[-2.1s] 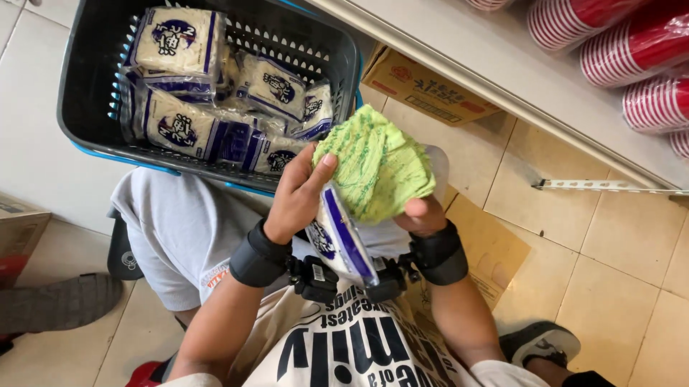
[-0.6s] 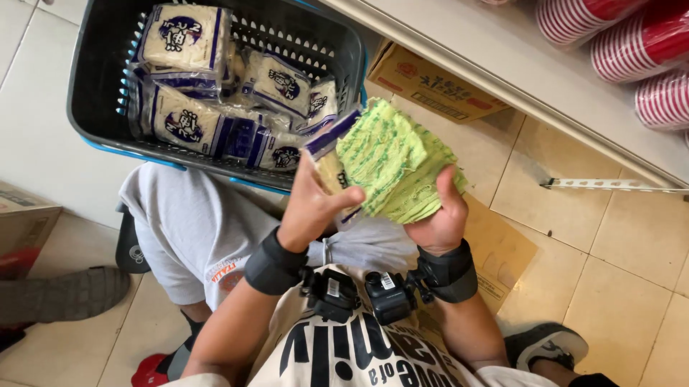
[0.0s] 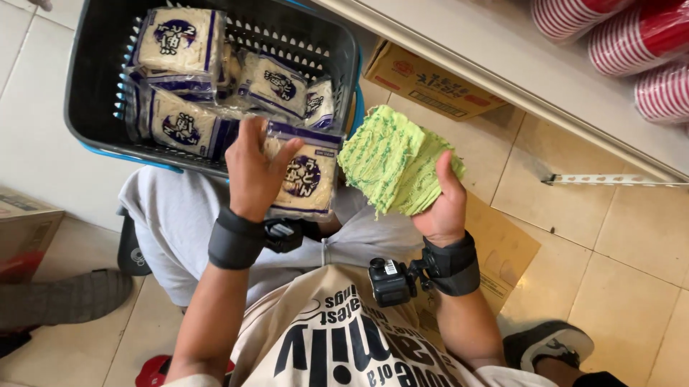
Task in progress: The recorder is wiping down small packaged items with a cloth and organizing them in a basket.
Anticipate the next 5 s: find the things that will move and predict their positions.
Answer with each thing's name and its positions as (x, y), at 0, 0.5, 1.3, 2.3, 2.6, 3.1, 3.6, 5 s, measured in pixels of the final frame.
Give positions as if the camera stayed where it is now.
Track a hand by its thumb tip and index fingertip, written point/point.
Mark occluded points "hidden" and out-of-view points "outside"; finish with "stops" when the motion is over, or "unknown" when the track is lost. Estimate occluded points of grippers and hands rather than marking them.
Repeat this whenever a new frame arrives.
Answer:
green cleaning cloth: (396, 161) (382, 158) (388, 156) (365, 191) (337, 196) (343, 199) (417, 233) (363, 170)
white and purple noodle packet: (301, 172) (285, 142) stops
left hand: (299, 137)/(265, 123) (360, 157)/(347, 161) (348, 173)/(330, 140) (340, 180)/(343, 155) (344, 186)/(347, 174) (323, 178)/(328, 162) (355, 259)/(367, 225) (336, 172)/(348, 158)
right hand: (453, 153)/(417, 134) (413, 159)/(396, 141) (415, 169)/(404, 150) (385, 175)/(384, 158) (356, 199)/(367, 163) (366, 208)/(369, 197) (480, 191)/(479, 181) (381, 169)/(385, 148)

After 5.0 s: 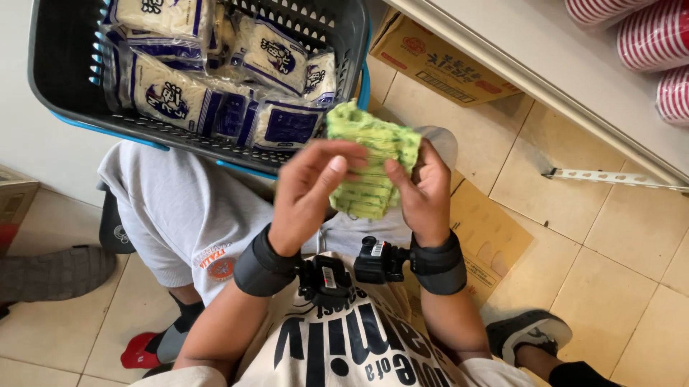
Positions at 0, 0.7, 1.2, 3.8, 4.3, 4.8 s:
green cleaning cloth: (369, 159) (406, 179) (430, 185) hidden hidden hidden
white and purple noodle packet: (272, 55) (272, 55) (272, 55) (272, 55) outside outside
left hand: (342, 161)/(355, 145) (358, 148)/(342, 105) (286, 114)/(286, 95) (280, 101)/(259, 68) (269, 43)/(287, 21) outside
right hand: (388, 159)/(392, 136) (431, 178)/(417, 153) (457, 184)/(436, 171) unknown

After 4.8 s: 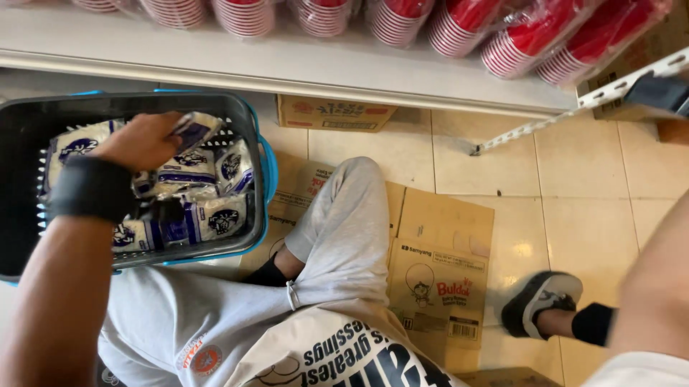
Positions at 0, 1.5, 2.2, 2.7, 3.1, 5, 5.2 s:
green cleaning cloth: hidden (237, 303) (260, 254) (308, 256) (243, 272) hidden (393, 167)
white and purple noodle packet: (194, 132) (224, 243) (233, 269) (246, 256) (253, 307) hidden hidden
left hand: (180, 144)/(184, 131) (124, 326)/(198, 237) (214, 287)/(224, 246) (214, 290)/(187, 248) (211, 295)/(253, 245) (214, 258)/(202, 251) (203, 262)/(202, 255)

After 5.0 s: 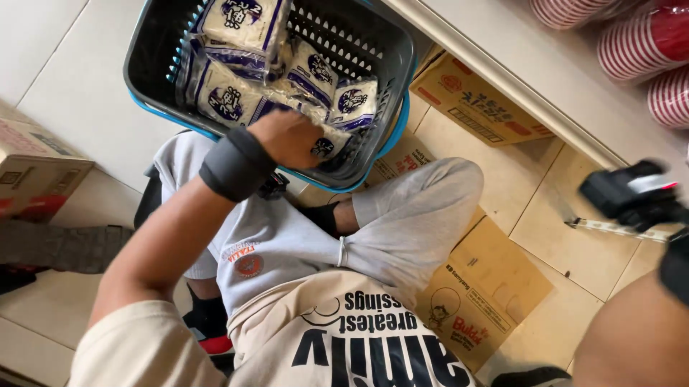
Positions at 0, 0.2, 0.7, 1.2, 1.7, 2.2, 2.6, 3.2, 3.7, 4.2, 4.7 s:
green cleaning cloth: hidden (548, 171) (465, 215) (512, 213) (410, 179) (437, 180) (436, 211) (571, 229) (570, 188) (569, 134) (473, 207)
white and purple noodle packet: (325, 145) (325, 145) (321, 136) (482, 64) (439, 254) (441, 249) (430, 232) (516, 200) hidden hidden hidden
white and purple noodle packet: (228, 100) (228, 100) (228, 100) (228, 100) (228, 100) (228, 100) (228, 100) (228, 100) (228, 100) (228, 100) (265, 92)
left hand: (318, 157)/(308, 144) (305, 154)/(305, 148) (315, 140)/(323, 117) (357, 111)/(380, 55) (341, 160)/(407, 157) (381, 204)/(401, 184) (375, 166)/(388, 160) (360, 245)/(362, 197) (228, 102)/(206, 87) (215, 82)/(214, 74) (244, 113)/(231, 95)

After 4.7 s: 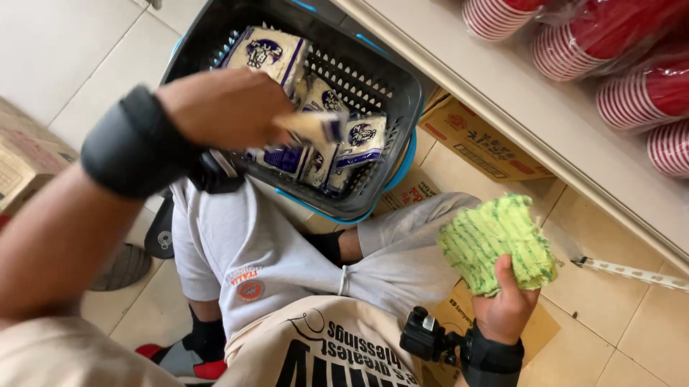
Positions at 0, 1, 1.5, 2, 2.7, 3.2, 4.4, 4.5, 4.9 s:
green cleaning cloth: (497, 243) (365, 257) (435, 221) (416, 250) (435, 228) (440, 217) (380, 211) (395, 201) (388, 231)
white and purple noodle packet: (307, 127) (417, 216) (390, 255) (406, 194) outside hidden hidden hidden hidden
white and purple noodle packet: (266, 55) (266, 55) (266, 55) (266, 55) (266, 55) hidden (403, 142) (412, 153) (396, 187)
left hand: (287, 144)/(276, 129) (368, 220)/(386, 195) (373, 228)/(391, 221) (355, 198)/(407, 193) (548, 192)/outside unknown
right hand: (509, 259)/(521, 231) (369, 291)/(374, 280) (409, 254)/(416, 218) (400, 273)/(410, 258) (449, 232)/(439, 224) (455, 232)/(452, 218) (385, 240)/(397, 213) (375, 221)/(389, 191) (372, 251)/(376, 233)

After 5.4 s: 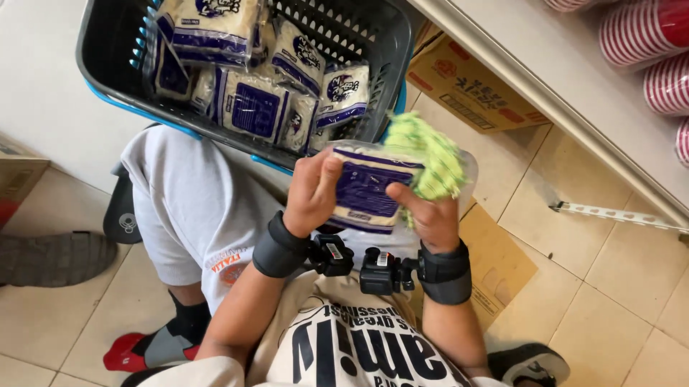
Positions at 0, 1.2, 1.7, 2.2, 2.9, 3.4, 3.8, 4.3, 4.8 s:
green cleaning cloth: (427, 156) (460, 191) outside outside (453, 148) (295, 82) (283, 44) (422, 121) (369, 139)
white and purple noodle packet: (370, 189) (395, 198) outside hidden hidden hidden hidden hidden hidden
white and purple noodle packet: (213, 13) (213, 13) (213, 13) (213, 13) (213, 13) (236, 39) (246, 32) (331, 112) (387, 97)
left hand: (336, 154)/(348, 163) (363, 188)/(372, 183) (346, 154)/(336, 133) (364, 155)/(351, 142) (309, 172)/(299, 137) (224, 29)/(215, 22) (244, 47)/(248, 35) (289, 121)/(317, 74) (310, 109)/(382, 93)
right hand: (390, 186)/(412, 142) (425, 221)/(438, 177) outside unknown

